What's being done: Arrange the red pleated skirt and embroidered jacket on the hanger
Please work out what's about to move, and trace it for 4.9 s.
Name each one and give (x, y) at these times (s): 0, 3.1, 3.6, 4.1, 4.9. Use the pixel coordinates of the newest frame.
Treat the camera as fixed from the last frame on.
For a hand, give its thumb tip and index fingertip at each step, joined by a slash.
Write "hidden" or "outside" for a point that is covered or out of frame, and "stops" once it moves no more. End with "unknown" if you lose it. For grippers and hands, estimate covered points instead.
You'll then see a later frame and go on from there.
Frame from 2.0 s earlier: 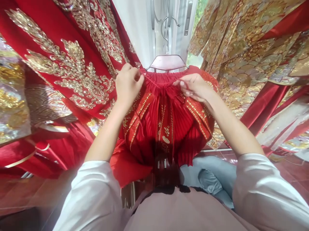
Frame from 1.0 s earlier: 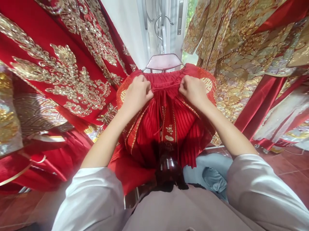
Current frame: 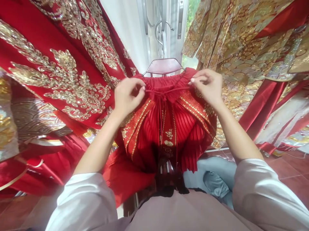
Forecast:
red pleated skirt: (167, 119) (180, 118) stops
red gold-embroidered jacket: (127, 176) (38, 167) (58, 117) (92, 125) (103, 125)
right hand: (194, 78)/(194, 79) (52, 156)/(22, 147) (131, 90)/(131, 92) (124, 79)/(120, 68) (133, 65)/(131, 64)

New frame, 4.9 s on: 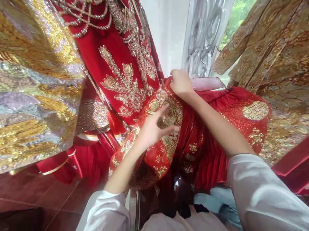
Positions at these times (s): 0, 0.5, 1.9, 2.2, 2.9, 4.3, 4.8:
red gold-embroidered jacket: (152, 135) (160, 131) (161, 133) (160, 128) (174, 130) (178, 123) (186, 121)
left hand: (177, 126)/(169, 103) (172, 90)/(168, 92) (180, 95)/(178, 96) unknown
right hand: (171, 78)/(168, 77) (204, 72)/(197, 65) (217, 87)/(221, 87) (222, 86)/(220, 87) (244, 77)/(238, 73) unknown

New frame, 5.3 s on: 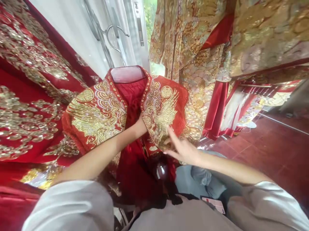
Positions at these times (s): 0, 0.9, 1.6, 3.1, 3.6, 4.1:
red gold-embroidered jacket: (135, 116) (140, 123) (139, 119) (135, 116) (144, 116) (144, 112)
right hand: (170, 146)/(165, 125) (200, 115)/(200, 108) (158, 73)/(161, 81) (167, 163)/(166, 157) (160, 157)/(157, 153) (166, 141)/(170, 135)

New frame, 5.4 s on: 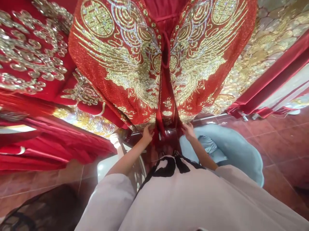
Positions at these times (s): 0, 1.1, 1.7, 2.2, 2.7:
red gold-embroidered jacket: (163, 67) (157, 68) (158, 70) stops
left hand: (149, 125)/(151, 126) (165, 132)/(163, 129) (167, 126)/(167, 129) stops
right hand: (183, 123)/(186, 124) (175, 129)/(178, 129) (173, 130)/(176, 128) (171, 130)/(174, 127) (170, 129)/(173, 127)

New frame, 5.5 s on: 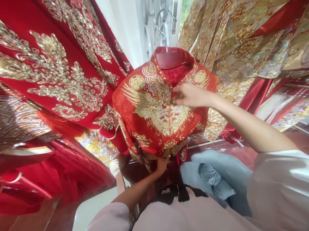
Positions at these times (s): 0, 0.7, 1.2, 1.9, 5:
red pleated skirt: (175, 75) (175, 75) (175, 75) (175, 75) (166, 113)
red gold-embroidered jacket: (164, 112) (168, 110) (168, 111) (166, 109) (142, 186)
left hand: (170, 154)/(168, 157) (170, 155)/(169, 157) (170, 155)/(169, 157) (167, 153)/(167, 156) (88, 167)/(90, 169)
right hand: (174, 104)/(175, 100) (178, 71)/(183, 77) (178, 87)/(174, 89) (174, 94)/(182, 104) (160, 114)/(164, 119)

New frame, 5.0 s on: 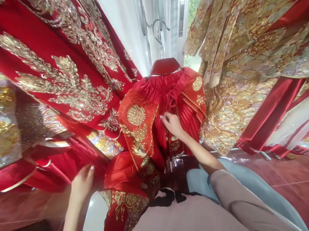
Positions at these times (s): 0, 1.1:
left hand: (95, 163)/(97, 165) (159, 100)/(166, 95)
right hand: (160, 118)/(164, 124) (165, 128)/(166, 126)

